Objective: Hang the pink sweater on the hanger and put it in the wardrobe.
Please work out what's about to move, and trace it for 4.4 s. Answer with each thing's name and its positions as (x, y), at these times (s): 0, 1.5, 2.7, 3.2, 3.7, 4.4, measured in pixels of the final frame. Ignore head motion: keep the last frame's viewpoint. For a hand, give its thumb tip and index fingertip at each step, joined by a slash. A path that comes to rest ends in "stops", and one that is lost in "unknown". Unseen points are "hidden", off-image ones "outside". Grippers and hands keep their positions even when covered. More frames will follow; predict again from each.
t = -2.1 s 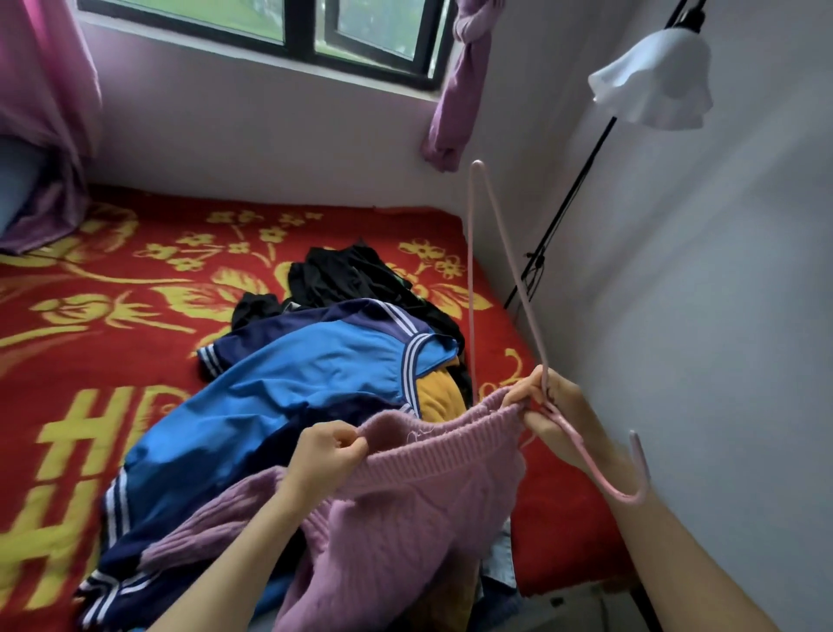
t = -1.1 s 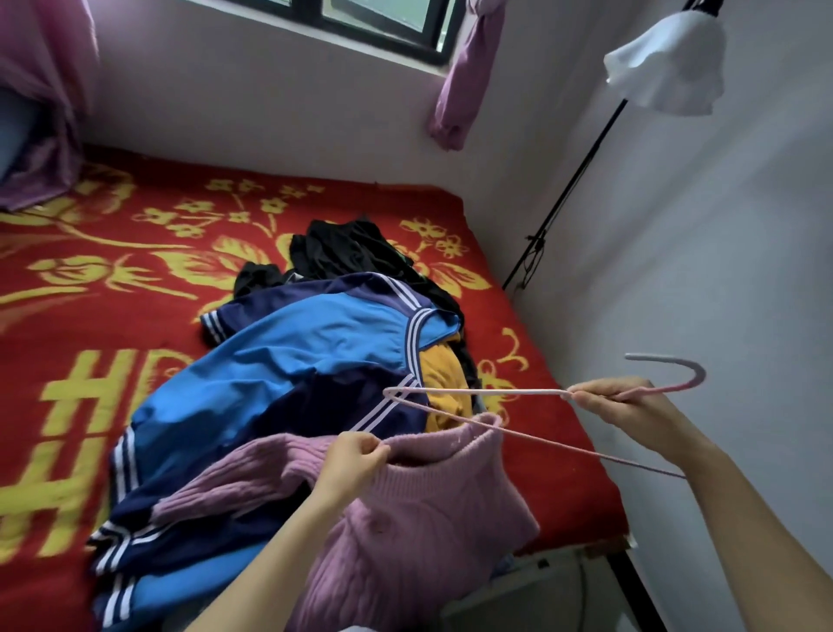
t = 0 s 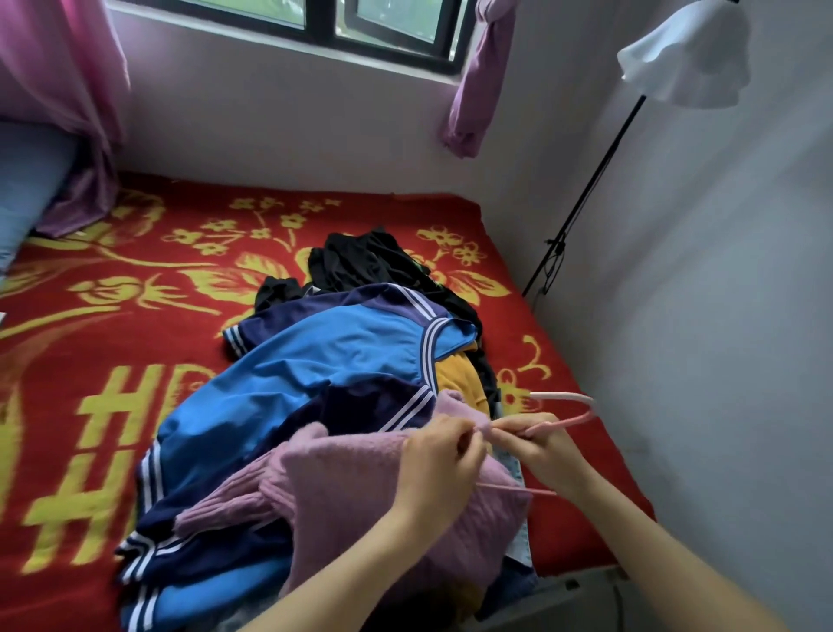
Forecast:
pink knit sweater: (377, 502) (384, 513) (354, 484) (334, 472) (327, 464) (352, 437)
light pink hanger: (501, 450) (482, 445) (384, 377) (353, 355) (287, 339) (349, 313)
left hand: (479, 427)/(471, 448) (387, 439)/(381, 399) (324, 359)/(330, 343) (286, 355)/(314, 324) (234, 348)/(253, 324) (263, 322)/(277, 286)
right hand: (470, 438)/(469, 437) (484, 397)/(492, 426) (471, 409)/(461, 401) (395, 385)/(364, 360) (484, 415)/(498, 413) (474, 331)/(471, 333)

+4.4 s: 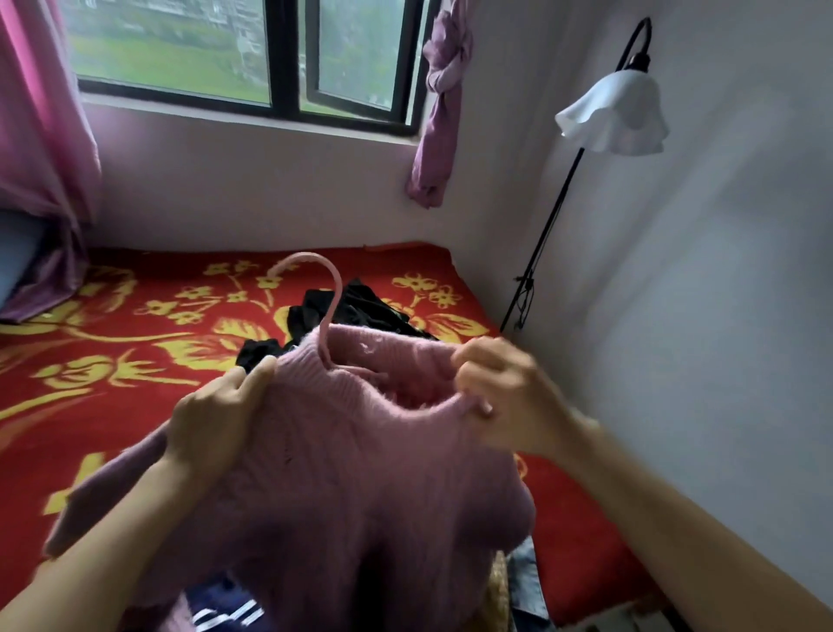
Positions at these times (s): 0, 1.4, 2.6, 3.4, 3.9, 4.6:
pink knit sweater: (358, 508) (363, 511) (359, 526) outside hidden hidden
light pink hanger: (341, 378) (345, 348) (374, 360) hidden hidden hidden
left hand: (256, 397)/(268, 360) (255, 365)/(266, 332) (174, 443)/(182, 421) unknown
right hand: (466, 388)/(463, 390) (492, 392)/(483, 369) (445, 401)/(411, 372) unknown

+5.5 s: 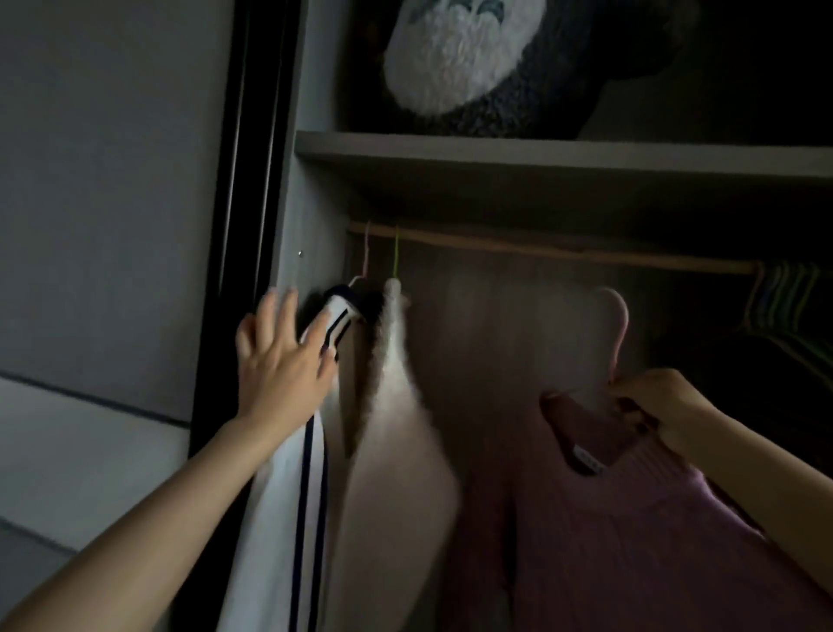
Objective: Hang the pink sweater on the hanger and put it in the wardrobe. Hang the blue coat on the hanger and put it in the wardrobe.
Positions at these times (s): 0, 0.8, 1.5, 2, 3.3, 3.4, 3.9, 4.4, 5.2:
pink knit sweater: (612, 554) (465, 386) (417, 416) (410, 402) (410, 402) (410, 402) (410, 402) (410, 402) hidden
light pink hanger: (612, 388) (450, 274) (414, 288) (416, 285) (416, 285) (416, 285) hidden hidden hidden
coral pink hanger: hidden hidden hidden hidden (742, 319) (731, 331) (692, 514) outside hidden
left hand: (325, 351)/(318, 321) (302, 311)/(295, 271) (298, 314)/(287, 276) (406, 313)/(397, 281) (581, 426)/(569, 391) (571, 431)/(559, 398) (593, 534)/(585, 466) outside unknown
right hand: (608, 398)/(609, 399) (454, 269)/(457, 264) (417, 275)/(424, 280) (539, 302)/(544, 312) outside outside outside unknown

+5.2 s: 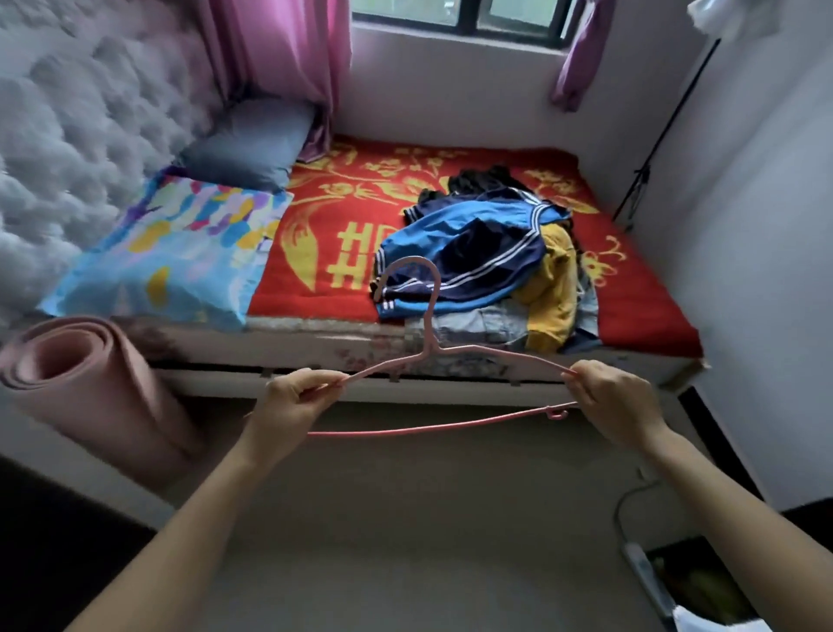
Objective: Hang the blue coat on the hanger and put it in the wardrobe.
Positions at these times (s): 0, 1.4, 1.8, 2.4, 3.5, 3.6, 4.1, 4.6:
coral pink hanger: (432, 378) (580, 249) (565, 235) (586, 223) (558, 240) (558, 236) (550, 189) (545, 170)
blue jacket with striped navy sleeves: (462, 250) (462, 250) (462, 250) (462, 250) (462, 250) (462, 250) (479, 223) (483, 207)
left hand: (340, 392)/(358, 376) (554, 234)/(549, 241) (518, 218)/(512, 217) (509, 222)/(501, 214) (509, 241)/(501, 241) (509, 242)/(502, 241) (539, 205)/(532, 208) (521, 136)/(510, 146)
right hand: (567, 371)/(576, 387) (592, 236)/(589, 247) (573, 227)/(576, 233) (587, 222)/(596, 217) (545, 247)/(547, 240) (543, 244)/(547, 234) (538, 203)/(545, 193) (525, 182)/(533, 175)

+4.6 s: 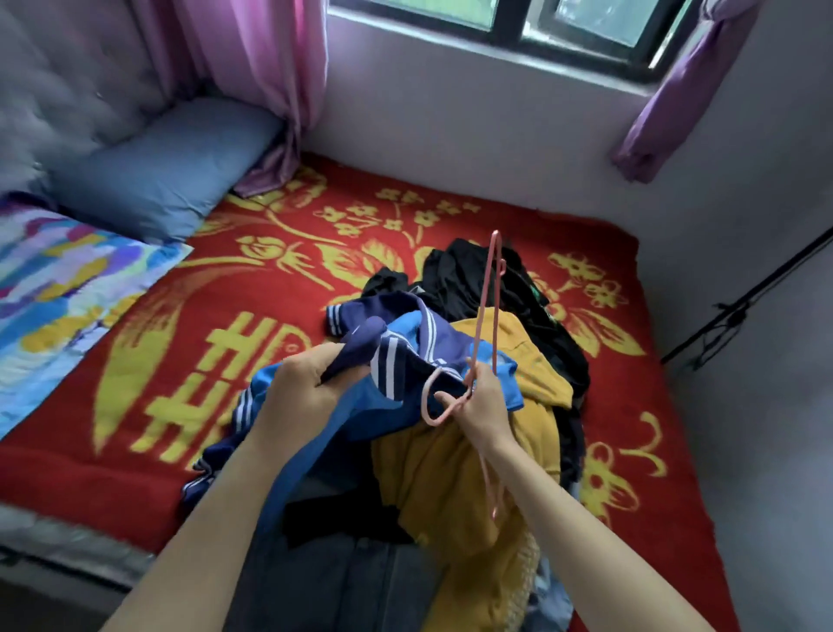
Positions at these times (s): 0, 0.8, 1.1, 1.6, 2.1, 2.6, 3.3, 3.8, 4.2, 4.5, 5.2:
coral pink hanger: (484, 378) (658, 66) (600, 164) (448, 393) (375, 381) (402, 392) (458, 394) (493, 426) (410, 451) (419, 438) (404, 379)
blue jacket with striped navy sleeves: (364, 397) (346, 369) (364, 388) (367, 481) (353, 493) (359, 473) (363, 476) (366, 477) (339, 460) (351, 449) (350, 462)
left hand: (372, 366)/(365, 362) (234, 250)/(224, 264) (289, 276)/(258, 301) (314, 401)/(325, 384) (297, 425)/(285, 404) (370, 418)/(338, 402) (293, 391)/(295, 376) (280, 377)/(282, 374) (398, 436)/(393, 424) (363, 434)/(349, 424) (310, 370)/(320, 353)
right hand: (434, 396)/(457, 380) (574, 143)/(610, 117) (546, 210)/(563, 190) (407, 420)/(413, 393) (370, 414)/(374, 406) (383, 388)/(388, 388) (464, 360)/(460, 365) (492, 389)/(500, 404) (404, 414)/(412, 441) (431, 398)/(437, 416) (523, 360)/(527, 344)

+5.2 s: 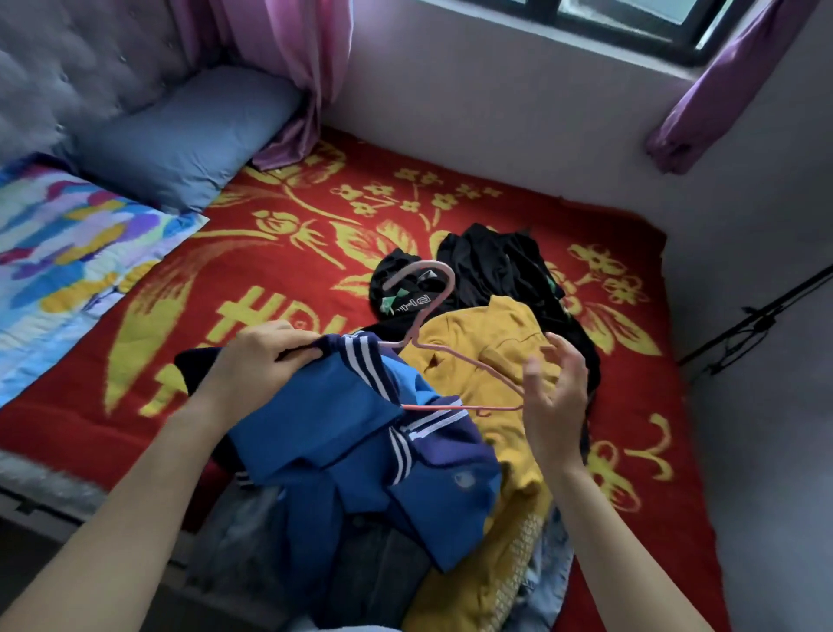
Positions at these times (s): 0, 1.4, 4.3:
coral pink hanger: (406, 365) (351, 325) (255, 171)
blue jacket with striped navy sleeves: (351, 443) (350, 414) (331, 336)
left hand: (311, 350)/(322, 334) (243, 329)/(267, 313) (123, 215)/(122, 239)
right hand: (530, 355)/(536, 338) (566, 288)/(563, 305) (611, 316)/(612, 281)

